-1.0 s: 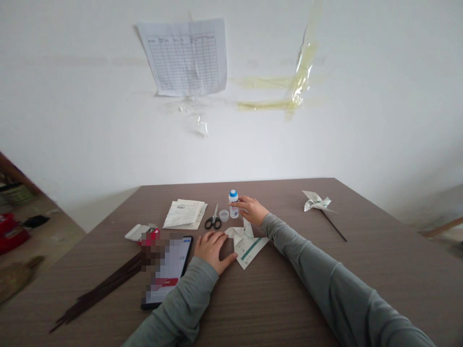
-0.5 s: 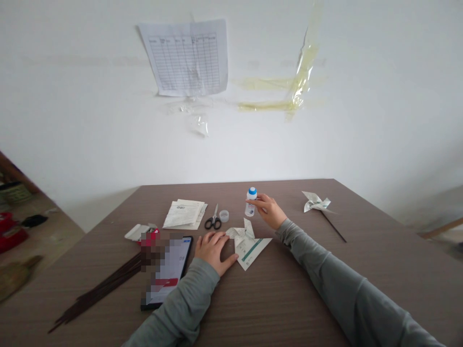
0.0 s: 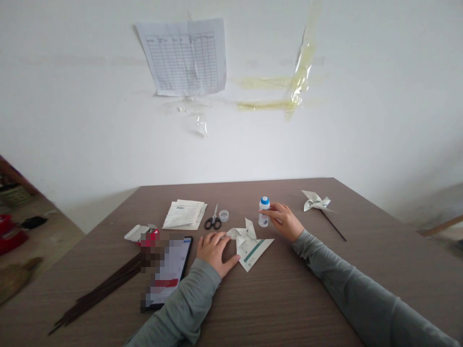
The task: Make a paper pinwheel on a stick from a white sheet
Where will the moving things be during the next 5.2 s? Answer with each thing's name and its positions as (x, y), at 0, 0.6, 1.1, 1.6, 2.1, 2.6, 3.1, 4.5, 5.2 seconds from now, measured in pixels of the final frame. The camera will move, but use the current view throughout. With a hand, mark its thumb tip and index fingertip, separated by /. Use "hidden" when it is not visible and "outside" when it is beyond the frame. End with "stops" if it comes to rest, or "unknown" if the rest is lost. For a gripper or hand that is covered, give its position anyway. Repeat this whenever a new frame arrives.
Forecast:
white glue bottle with blue top: (264, 211) (267, 214) (272, 212) (258, 222) (256, 223) (255, 224) (255, 224) hidden (267, 210)
left hand: (232, 255)/(230, 239) (235, 256)/(235, 239) (238, 259)/(238, 238) (242, 259)/(244, 239) (241, 259)/(241, 237) stops
right hand: (270, 215)/(256, 212) (273, 216)/(257, 210) (267, 213)/(267, 210) (249, 228)/(257, 232) (249, 231)/(256, 234) stops

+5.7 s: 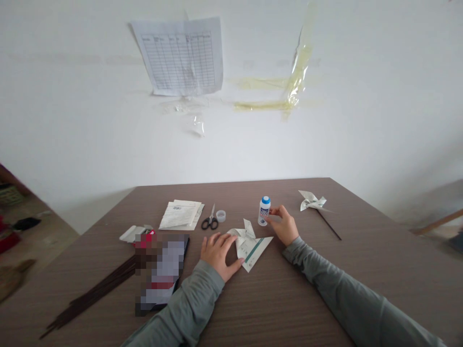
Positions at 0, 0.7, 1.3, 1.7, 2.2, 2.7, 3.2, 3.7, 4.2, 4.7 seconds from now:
white glue bottle with blue top: (264, 211) (262, 209) (235, 201) stops
white paper pinwheel without a stick: (247, 244) (247, 243) (238, 242) (237, 243) (238, 243) (240, 243) stops
left hand: (236, 259)/(236, 238) (235, 260)/(237, 239) (223, 257)/(226, 238) (221, 257)/(225, 238) (224, 258)/(227, 238) (231, 258)/(232, 238) (230, 257)/(233, 239) (230, 255)/(233, 241) (229, 251)/(233, 242) (231, 254)/(233, 241)
right hand: (263, 217)/(270, 216) (258, 214)/(261, 209) (230, 208)/(233, 202) (227, 210)/(228, 202) (237, 212)/(235, 198) (249, 249)/(243, 249) (245, 260)/(244, 258) (249, 255)/(242, 255) (250, 250)/(243, 255) (248, 243)/(245, 241)

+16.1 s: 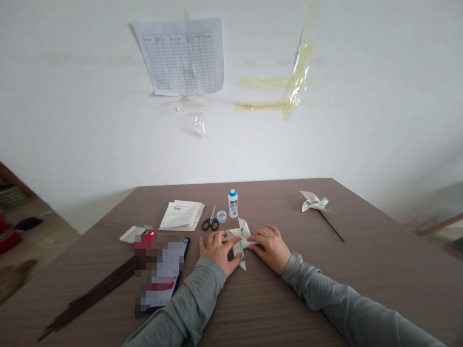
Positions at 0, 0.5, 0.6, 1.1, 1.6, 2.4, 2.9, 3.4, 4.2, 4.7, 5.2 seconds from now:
left hand: (236, 255)/(239, 239) (236, 256)/(240, 239) (235, 255)/(239, 238) (236, 255)/(241, 239) (235, 254)/(240, 239) (233, 256)/(235, 234) (224, 256)/(228, 237) (160, 231)/(163, 230) (142, 234)/(144, 236) (139, 234)/(144, 239) (138, 233)/(140, 236)
right hand: (251, 244)/(244, 243) (250, 243)/(244, 243) (251, 243)/(244, 243) (250, 244)/(244, 243) (250, 243)/(244, 243) (251, 244)/(244, 239) (252, 239)/(245, 233) (253, 237)/(248, 233) stops

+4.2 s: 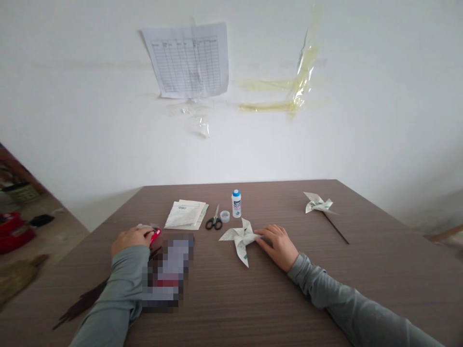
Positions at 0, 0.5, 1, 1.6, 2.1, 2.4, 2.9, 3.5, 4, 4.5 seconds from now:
left hand: (150, 231)/(151, 233) (147, 231)/(152, 236) (146, 230)/(148, 233) (150, 226)/(149, 231) (194, 222)/(193, 227) (229, 231)/(231, 236) (242, 238)/(243, 243) (241, 239)/(244, 243) (242, 242)/(244, 244) (240, 236)/(242, 238)
right hand: (256, 237)/(251, 235) (256, 238)/(252, 236) (257, 236)/(252, 235) (257, 236)/(252, 234) (258, 236)/(252, 234) (257, 236)/(251, 236) (250, 241)/(246, 243) stops

